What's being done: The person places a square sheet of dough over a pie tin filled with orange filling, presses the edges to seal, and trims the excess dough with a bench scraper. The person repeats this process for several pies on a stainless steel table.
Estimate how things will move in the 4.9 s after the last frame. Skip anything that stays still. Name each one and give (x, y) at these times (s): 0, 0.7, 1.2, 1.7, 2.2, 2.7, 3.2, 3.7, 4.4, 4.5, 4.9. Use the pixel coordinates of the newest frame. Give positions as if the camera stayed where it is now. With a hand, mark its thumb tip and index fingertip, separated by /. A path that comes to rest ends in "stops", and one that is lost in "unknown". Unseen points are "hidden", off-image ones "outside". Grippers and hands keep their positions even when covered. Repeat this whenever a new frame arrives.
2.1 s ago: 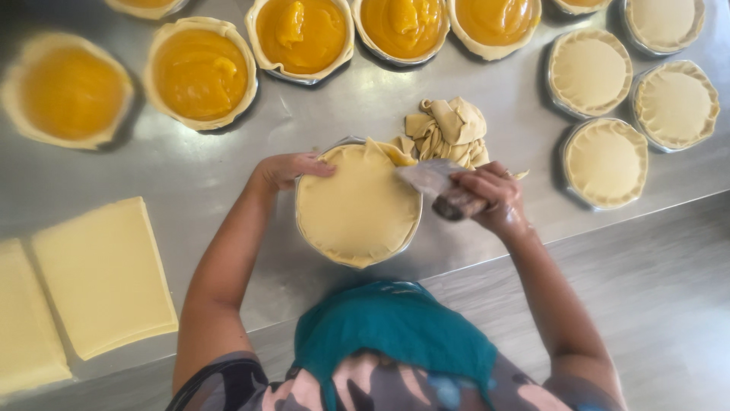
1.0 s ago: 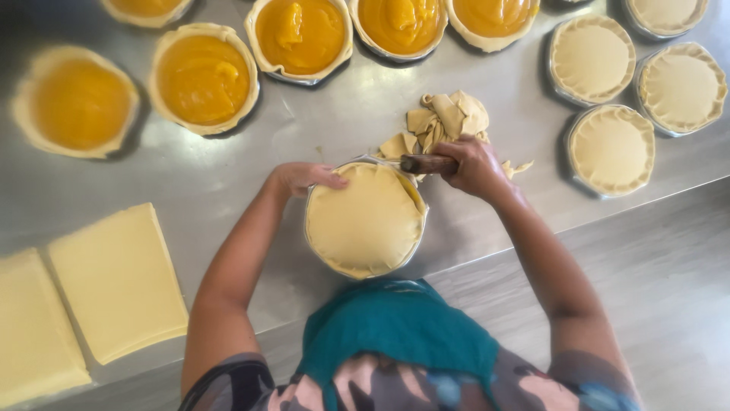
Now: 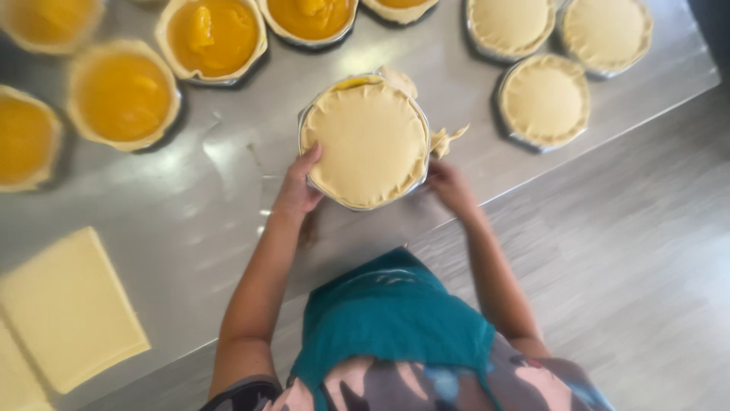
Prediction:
bench scraper with wooden handle: (330, 205) (293, 214) stops
dough-covered pie with crimped edge: (364, 143) (456, 112) (460, 110) (466, 108) (481, 106) (633, 73) (725, 54) (684, 41) (668, 36) (659, 39) (642, 58)
left hand: (315, 145)/(332, 139) (431, 124)/(427, 116) (434, 119)/(434, 113) (441, 115)/(442, 111) (454, 108)/(453, 106) (605, 82)/(596, 83) (608, 60)/(598, 81) (516, 38)/(488, 39) (451, 65)/(424, 90) (477, 55)/(439, 75) (528, 110)/(490, 126)
right hand: (427, 179)/(419, 162) (455, 62)/(462, 57) (461, 53)/(466, 49) (453, 62)/(459, 58) (548, 52)/(556, 57) (710, 100)/(659, 88) outside outside/(705, 18) outside/(678, 5) outside/(671, 7) (712, 4)/(673, 21)

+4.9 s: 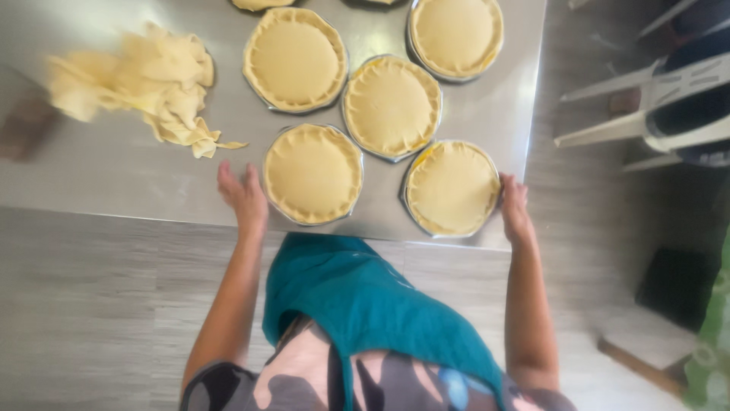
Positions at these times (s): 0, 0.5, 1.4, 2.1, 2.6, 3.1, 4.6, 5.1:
pile of dough scraps: (143, 85) (143, 85) (165, 80) (152, 75) (157, 74) (170, 75) (160, 81) (160, 81)
left hand: (251, 158)/(219, 151) (231, 162)/(231, 147) (93, 82)/(85, 61) (112, 79)/(119, 56) (122, 90)/(134, 82) (145, 73)/(124, 21) (196, 142)/(192, 128) (354, 89)/(361, 92)
right hand: (512, 177)/(500, 173) (522, 216)/(531, 206) (206, 142)/(234, 112) (180, 87)/(187, 71) (160, 101)/(161, 75) (216, 65)/(226, 52) (347, 296)/(355, 285) (432, 156)/(431, 144)

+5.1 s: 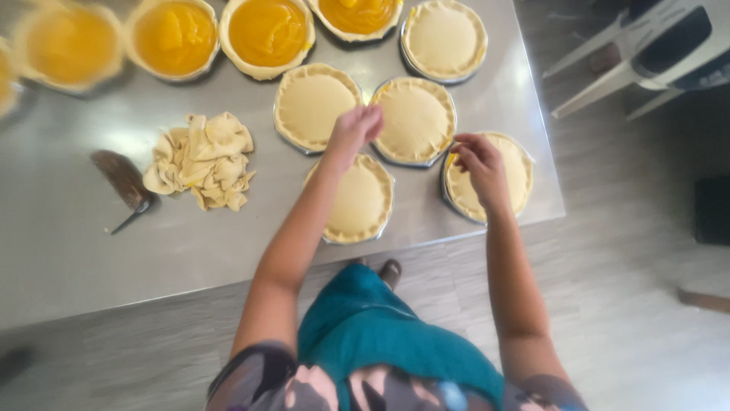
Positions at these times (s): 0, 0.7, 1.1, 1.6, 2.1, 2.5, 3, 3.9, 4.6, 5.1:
bench scraper with wooden handle: (116, 191) (116, 191) (116, 191) (116, 191) (116, 191) (116, 191) (116, 191) (116, 191) (125, 243) (131, 158)
pie tin with dough and orange filling: (357, 8) (358, 13) (362, 8) (295, 2) (153, 123) outside stops
pie tin with dough and orange filling: (267, 34) (267, 34) (267, 34) (267, 34) (267, 34) (267, 34) (267, 34) (270, 12) (87, 130) (82, 145)
left hand: (374, 115)/(379, 116) (354, 48)/(347, 52) (350, 41)/(345, 38) (258, 50)/(263, 47) (67, 176)/(69, 165) (135, 229)/(121, 221) (238, 77)/(231, 70) (247, 46)/(253, 44) (136, 226)/(93, 215) (138, 160)/(97, 128)
right hand: (462, 148)/(457, 139) outside outside outside (170, 100)/(164, 93) (58, 118)/(51, 114) (319, 2)/outside outside (134, 103)/(129, 101) (171, 69)/(159, 61)

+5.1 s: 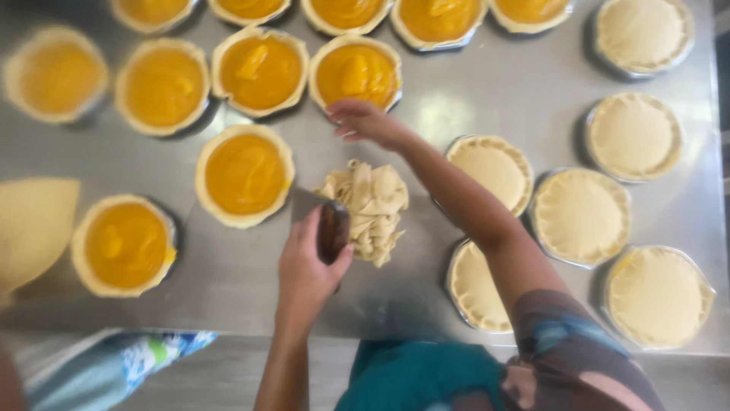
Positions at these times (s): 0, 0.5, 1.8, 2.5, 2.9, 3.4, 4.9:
bench scraper with wooden handle: (322, 226) (466, 156) (540, 90) (453, 120) (450, 130) stops
pile of dough scraps: (367, 208) (367, 208) (367, 208) (367, 208) (367, 208) (367, 208) (338, 200)
pie tin with dough and orange filling: (530, 6) (530, 6) (575, 3) (539, 9) (373, 192) (267, 260) (217, 209)
left hand: (349, 246)/(319, 208) (484, 186)/(468, 141) (557, 120)/(585, 96) (480, 134)/(480, 104) (370, 351)/(368, 340) outside/(307, 407) (319, 362)/(313, 350)
right hand: (348, 122)/(336, 111) (565, 20)/(564, 13) (600, 33)/(594, 26) (582, 43)/(577, 32) (436, 198)/(433, 193) (325, 250)/(317, 240) (354, 219)/(327, 216)

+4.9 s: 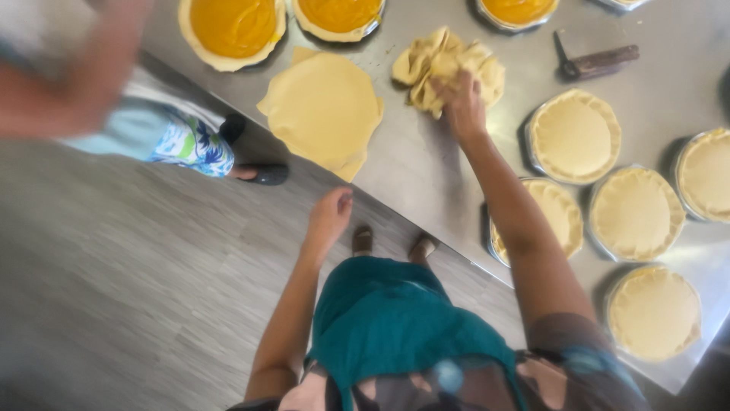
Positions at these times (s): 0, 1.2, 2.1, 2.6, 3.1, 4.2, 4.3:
pile of dough scraps: (448, 73) (449, 57) stops
pie tin with dough and orange filling: (323, 111) (398, 149) (447, 155) (446, 150) (443, 152) (447, 146) (443, 154)
left hand: (351, 200)/(350, 190) (403, 199)/(405, 199) (465, 192)/(465, 190) (475, 179)/(474, 174) (480, 157)/(480, 144) (429, 170)/(411, 154) (424, 179)/(401, 158)
right hand: (450, 100)/(433, 79) (439, 131)/(438, 112) (469, 197)/(474, 190) (483, 178)/(484, 173) (487, 151)/(486, 140) (475, 114)/(471, 104) (473, 118)/(470, 109)

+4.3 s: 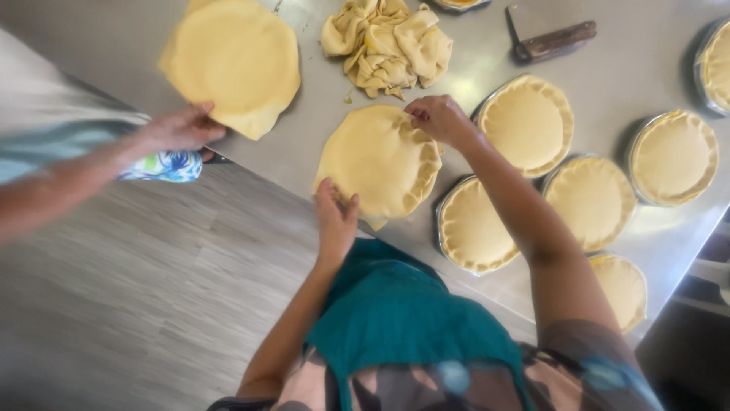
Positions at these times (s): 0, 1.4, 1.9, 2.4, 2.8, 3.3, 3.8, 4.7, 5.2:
pie tin with dough and orange filling: (379, 162) (354, 146) (358, 149) (358, 145) (358, 154) (355, 146) (352, 146) (355, 146) (356, 151)
left hand: (361, 190)/(334, 169) (400, 147)/(398, 137) (395, 131)/(390, 123) (362, 136)/(352, 116) (311, 140)/(284, 122) (390, 146)/(391, 143) (397, 162)/(399, 152) (384, 124)/(374, 115) (367, 118)/(352, 110)
right hand: (414, 116)/(410, 105) (407, 141)/(405, 131) (398, 125)/(397, 119) (397, 101)/(394, 90) (413, 134)/(416, 114) (418, 178)/(419, 167) (405, 159)/(404, 149) (388, 119)/(382, 111) (366, 109)/(359, 104)

